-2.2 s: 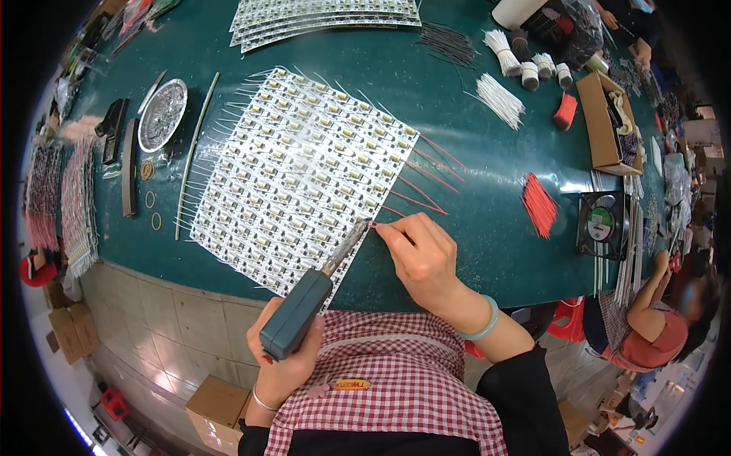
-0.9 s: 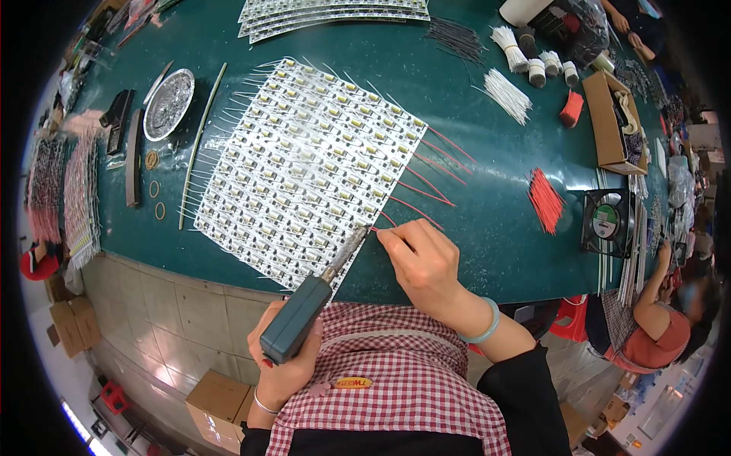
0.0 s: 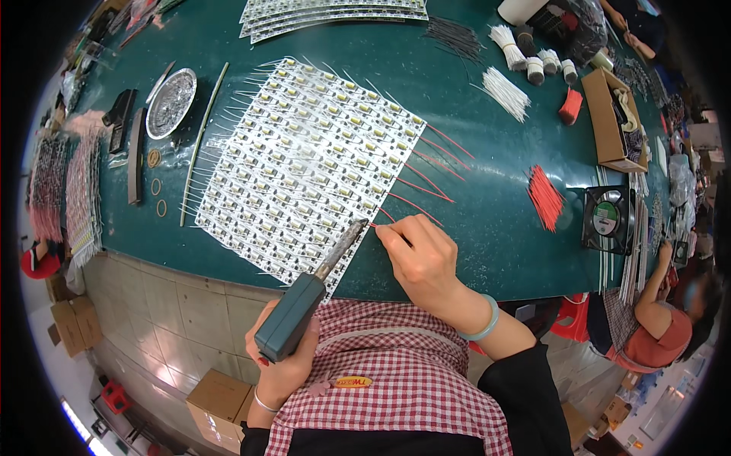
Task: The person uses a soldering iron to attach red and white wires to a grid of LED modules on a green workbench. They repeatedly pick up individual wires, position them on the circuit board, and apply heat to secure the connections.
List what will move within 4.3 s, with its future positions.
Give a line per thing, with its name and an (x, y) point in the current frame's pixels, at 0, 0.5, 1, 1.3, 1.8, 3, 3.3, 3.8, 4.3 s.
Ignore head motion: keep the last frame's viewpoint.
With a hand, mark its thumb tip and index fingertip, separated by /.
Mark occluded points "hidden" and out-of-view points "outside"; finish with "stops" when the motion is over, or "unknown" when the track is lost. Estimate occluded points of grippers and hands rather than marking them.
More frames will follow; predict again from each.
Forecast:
dark green soldering gun: (292, 313) (283, 313) (143, 290) (123, 202) (261, 314) (280, 324) (292, 322) (272, 328) (254, 323)
short red wire: hidden hidden hidden hidden (371, 247) (368, 239) (367, 239) (369, 239) (402, 238)
left hand: (312, 323)/(305, 309) (305, 320)/(294, 307) (174, 284)/(146, 268) (150, 199)/(145, 195) (293, 331)/(272, 301) (306, 332)/(294, 316) (308, 332)/(302, 321) (303, 334)/(293, 322) (287, 326)/(263, 305)
right hand: (390, 243)/(384, 231) (390, 241)/(384, 230) (393, 236)/(385, 229) (391, 235)/(385, 228) (387, 255)/(384, 248) (379, 249)/(377, 243) (380, 247)/(377, 243) (380, 247)/(377, 241) (337, 312)/(323, 294)

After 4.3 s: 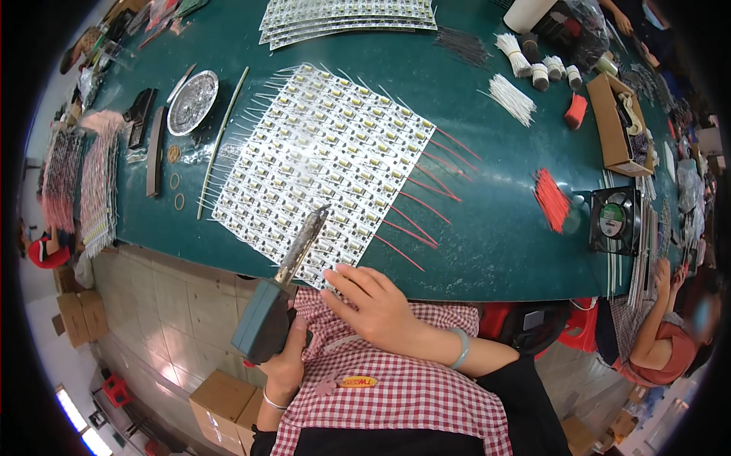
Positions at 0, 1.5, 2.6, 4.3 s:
dark green soldering gun: (264, 317) (288, 291) (291, 286) (320, 312)
short red wire: hidden hidden (552, 172) (397, 224)
left hand: (296, 321)/(274, 300) (323, 302)/(305, 280) (325, 298)/(309, 277) (347, 328)/(335, 311)
right hand: (347, 308)/(334, 290) (530, 179)/(535, 177) (559, 169)/(557, 169) (411, 236)/(406, 226)

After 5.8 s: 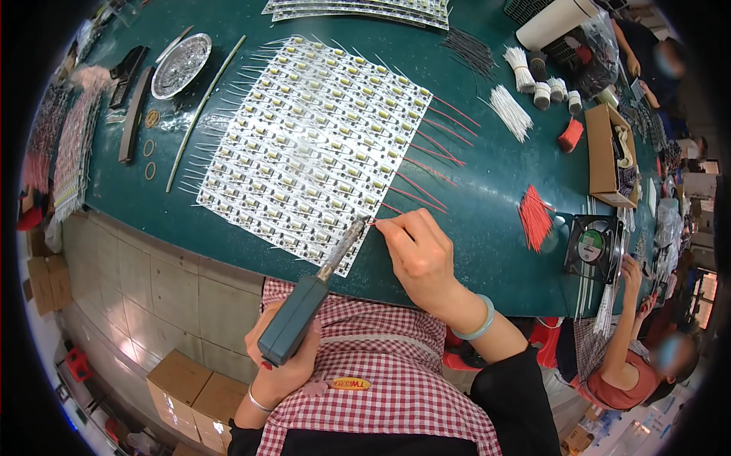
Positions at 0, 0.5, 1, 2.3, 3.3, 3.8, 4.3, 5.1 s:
left hand: (312, 325)/(307, 311) (315, 318)/(309, 308) (310, 321)/(307, 308) (311, 331)/(306, 319) (310, 333)/(306, 323) stops
right hand: (391, 238)/(385, 223) (391, 237)/(384, 222) (392, 235)/(385, 222) (381, 248)/(378, 237) stops

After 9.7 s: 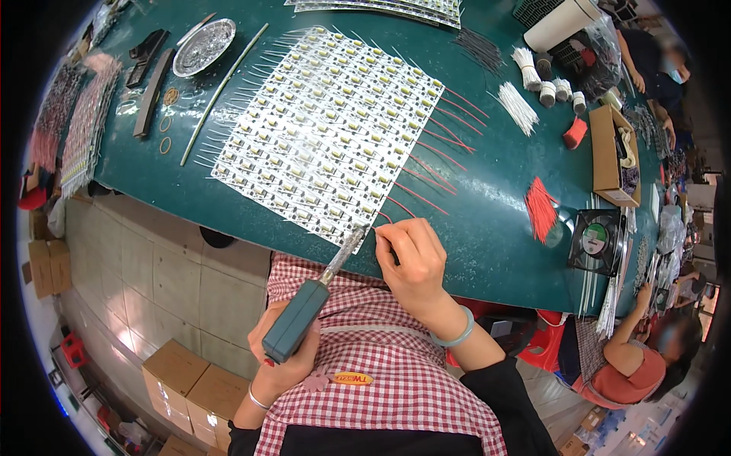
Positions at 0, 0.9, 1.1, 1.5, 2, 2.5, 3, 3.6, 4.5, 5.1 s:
dark green soldering gun: (298, 317) (299, 316) (301, 316) (302, 317) (245, 282) (122, 107) (149, 205) (141, 243) (245, 306) (277, 323)
left hand: (313, 323)/(307, 313) (312, 323)/(307, 315) (314, 323)/(307, 311) (312, 322)/(307, 317) (277, 291)/(259, 269) (134, 135)/(124, 131) (181, 211)/(170, 192) (171, 247)/(158, 233) (286, 328)/(261, 295) (299, 335)/(291, 321)
right hand: (381, 237)/(384, 231) (381, 236)/(383, 230) (380, 236)/(382, 230) (380, 237)/(380, 230) (380, 236)/(382, 231) (375, 238)/(376, 232) (475, 220)/(488, 209) (530, 190)/(534, 187) (380, 241)/(383, 237) (370, 245)/(375, 247)

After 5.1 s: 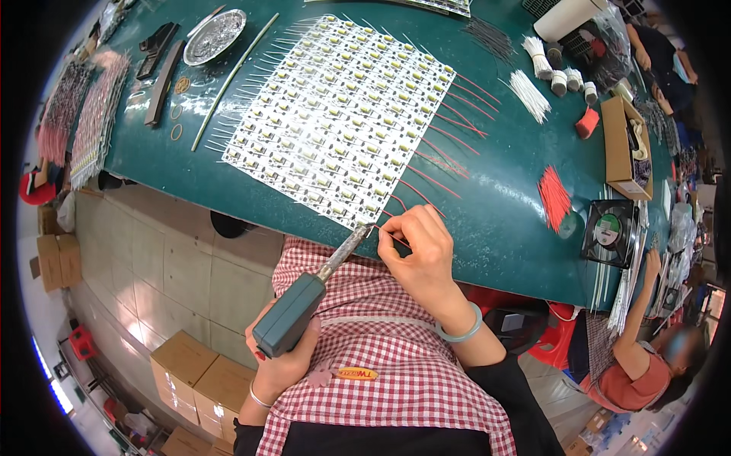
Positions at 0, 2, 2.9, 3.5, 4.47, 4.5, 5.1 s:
dark green soldering gun: (292, 311) (280, 312) (74, 166) (141, 152) (177, 147) (179, 145) (166, 136)
short red wire: (389, 234) (386, 234) (375, 241) (367, 247) stops
left hand: (315, 323)/(307, 308) (307, 321)/(297, 302) (111, 133)/(95, 128) (173, 158)/(160, 144) (214, 165)/(186, 136) (216, 164)/(187, 135) (207, 144)/(195, 124)
right hand: (388, 232)/(394, 234) (384, 232)/(389, 232) (359, 239)/(351, 184) (474, 138)/(481, 113) (533, 108)/(535, 105) (533, 107)/(536, 105) (545, 114)/(541, 102)

